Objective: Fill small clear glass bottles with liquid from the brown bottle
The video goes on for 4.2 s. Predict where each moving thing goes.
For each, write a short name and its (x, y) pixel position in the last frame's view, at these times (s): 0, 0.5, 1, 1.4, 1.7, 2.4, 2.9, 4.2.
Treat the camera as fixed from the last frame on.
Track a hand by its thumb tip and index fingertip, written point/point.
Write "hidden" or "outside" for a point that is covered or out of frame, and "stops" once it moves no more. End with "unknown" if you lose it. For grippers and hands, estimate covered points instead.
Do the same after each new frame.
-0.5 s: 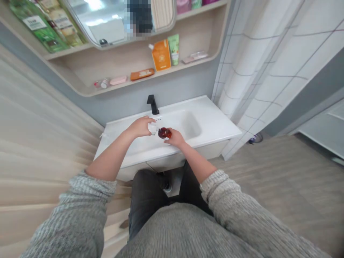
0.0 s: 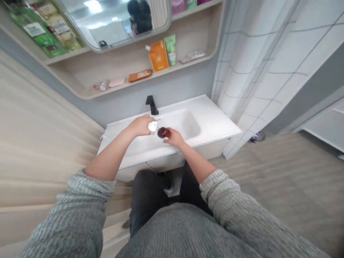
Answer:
small clear glass bottle: (153, 127) (154, 125) (155, 124) (157, 124) (159, 123) (161, 123) (162, 122) (155, 123)
left hand: (150, 132)/(156, 124) (151, 130)/(157, 124) (153, 128)/(159, 121) (155, 127)/(160, 121) (156, 127)/(161, 120) (157, 126)/(163, 120) (158, 126)/(163, 120) (153, 130)/(158, 119)

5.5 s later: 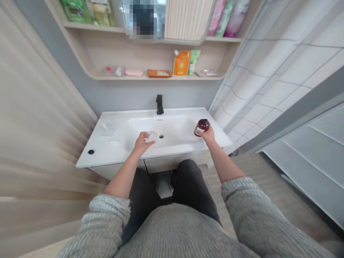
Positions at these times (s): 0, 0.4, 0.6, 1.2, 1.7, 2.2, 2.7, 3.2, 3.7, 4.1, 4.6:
brown bottle with white label: (202, 128) (212, 127) (217, 127) stops
small clear glass bottle: (149, 137) (150, 137) (149, 137) (152, 137) (156, 138) (161, 138) stops
white pump top with tube: (112, 141) (112, 141) (112, 141) (112, 141) (112, 141) (113, 142) (146, 127) (153, 129) (154, 128) (152, 127) (155, 136)
left hand: (155, 142)/(148, 135) (154, 142)/(147, 135) (154, 142)/(147, 135) (155, 143)/(150, 133) (153, 146)/(154, 132) (118, 147)/(119, 141) (150, 130)/(144, 126) (157, 131)/(153, 128) (158, 130)/(153, 127) (155, 129)/(151, 127) (156, 139)/(157, 136)

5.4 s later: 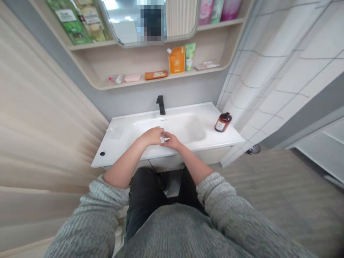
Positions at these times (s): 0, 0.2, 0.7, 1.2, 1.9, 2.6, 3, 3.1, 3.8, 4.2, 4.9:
small clear glass bottle: (164, 139) (164, 138) (164, 139) (164, 138) (163, 139) (123, 142) (114, 143) (113, 142) stops
white pump top with tube: (161, 137) (160, 134) (161, 135) (160, 134) (140, 137) (119, 140) (109, 141) (109, 139) stops
small black screw cap: (102, 153) (102, 153) (102, 153) (102, 153) (102, 153) (102, 153) (103, 154) (103, 154) (104, 154) (142, 143) (149, 141)
left hand: (161, 139)/(163, 136) (162, 136)/(159, 135) (162, 137)/(162, 135) (157, 141)/(162, 135) (161, 138)/(162, 136) (130, 144)/(121, 138) (119, 144)/(110, 141) (118, 143)/(109, 140) (108, 153)/(104, 150) (146, 143)/(145, 138) (153, 140)/(153, 141)
right hand: (160, 145)/(160, 136) (160, 145)/(160, 135) (160, 145)/(160, 136) (161, 144)/(161, 135) (160, 145)/(160, 136) (163, 136)/(161, 134) (162, 138)/(160, 137) (162, 138)/(160, 137) (162, 138)/(161, 138) (162, 138)/(163, 139) (218, 123)/(234, 119)

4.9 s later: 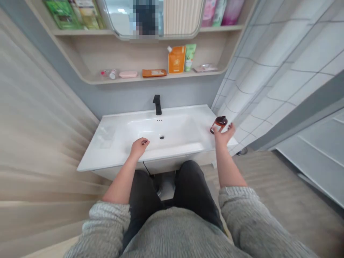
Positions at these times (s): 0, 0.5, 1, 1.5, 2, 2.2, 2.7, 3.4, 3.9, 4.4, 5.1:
brown bottle with white label: (218, 125) (218, 124) (177, 131) (157, 137) (157, 138) (157, 139) (156, 139) (157, 138) (156, 139) (152, 141) (87, 153)
small black screw cap: (144, 143) (143, 142) (143, 141) (143, 139) (144, 133) (153, 130) (154, 131) (155, 132) (155, 133) (153, 138) (78, 149)
left hand: (149, 141)/(148, 142) (149, 142)/(147, 142) (148, 141)/(146, 141) (146, 140)/(146, 138) (146, 133)/(144, 134) (154, 131)/(153, 130) (156, 133)/(152, 134) (155, 134)/(154, 132) (156, 134)/(155, 136) (157, 144)/(155, 132) (97, 148)/(79, 147)
right hand: (213, 125)/(229, 123) (210, 126)/(220, 123) (172, 136)/(178, 128) (154, 142)/(158, 133) (154, 145)/(157, 135) (154, 145)/(156, 136) (153, 147)/(155, 137) (153, 146)/(155, 137) (154, 147)/(154, 137) (151, 148)/(150, 133) (154, 142)/(153, 140)

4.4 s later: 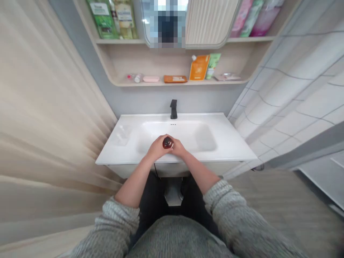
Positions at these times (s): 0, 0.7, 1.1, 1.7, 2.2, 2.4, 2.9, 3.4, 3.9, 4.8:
brown bottle with white label: (168, 144) (109, 148) (113, 146) stops
small clear glass bottle: (123, 138) (123, 138) (123, 138) (123, 138) (126, 138) (138, 134) (179, 145) (176, 146) stops
white pump top with tube: (118, 135) hidden hidden hidden hidden hidden (174, 143) stops
small black screw cap: (168, 141) (100, 144) (106, 141) stops
left hand: (171, 148)/(170, 136) (116, 144)/(100, 141) (119, 146)/(100, 140) (139, 145)/(140, 148) (127, 131)/(123, 133) (135, 132)/(136, 131) (173, 145)/(176, 142) (173, 144)/(174, 140) (173, 144)/(170, 143) (173, 145)/(171, 140)
right hand: (164, 151)/(164, 136) (167, 145)/(166, 143) (171, 143)/(169, 142) (187, 145)/(187, 147) (187, 144)/(188, 146) (187, 143)/(187, 146) (178, 150)/(177, 139) (175, 152)/(174, 141) stops

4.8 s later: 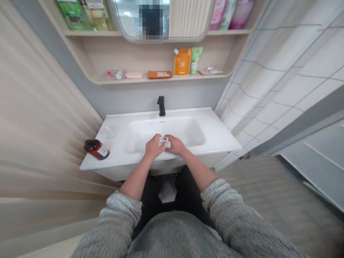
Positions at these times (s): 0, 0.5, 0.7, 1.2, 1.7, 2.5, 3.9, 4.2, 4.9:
small clear glass bottle: (167, 143) (167, 143) (167, 144) (167, 143) (174, 133) hidden (211, 136) (183, 140) (167, 142)
white pump top with tube: (161, 140) (161, 140) (161, 141) (160, 140) (155, 138) (175, 133) (210, 126) stops
left hand: (163, 142)/(161, 138) (162, 139)/(160, 142) (163, 140)/(161, 140) (161, 138)/(158, 142) (152, 136)/(152, 140) (172, 136)/(170, 137) (147, 153)/(147, 151) unknown
right hand: (166, 148)/(163, 137) (166, 149)/(164, 138) (166, 149)/(163, 137) (167, 148)/(164, 137) (170, 137)/(175, 129) unknown

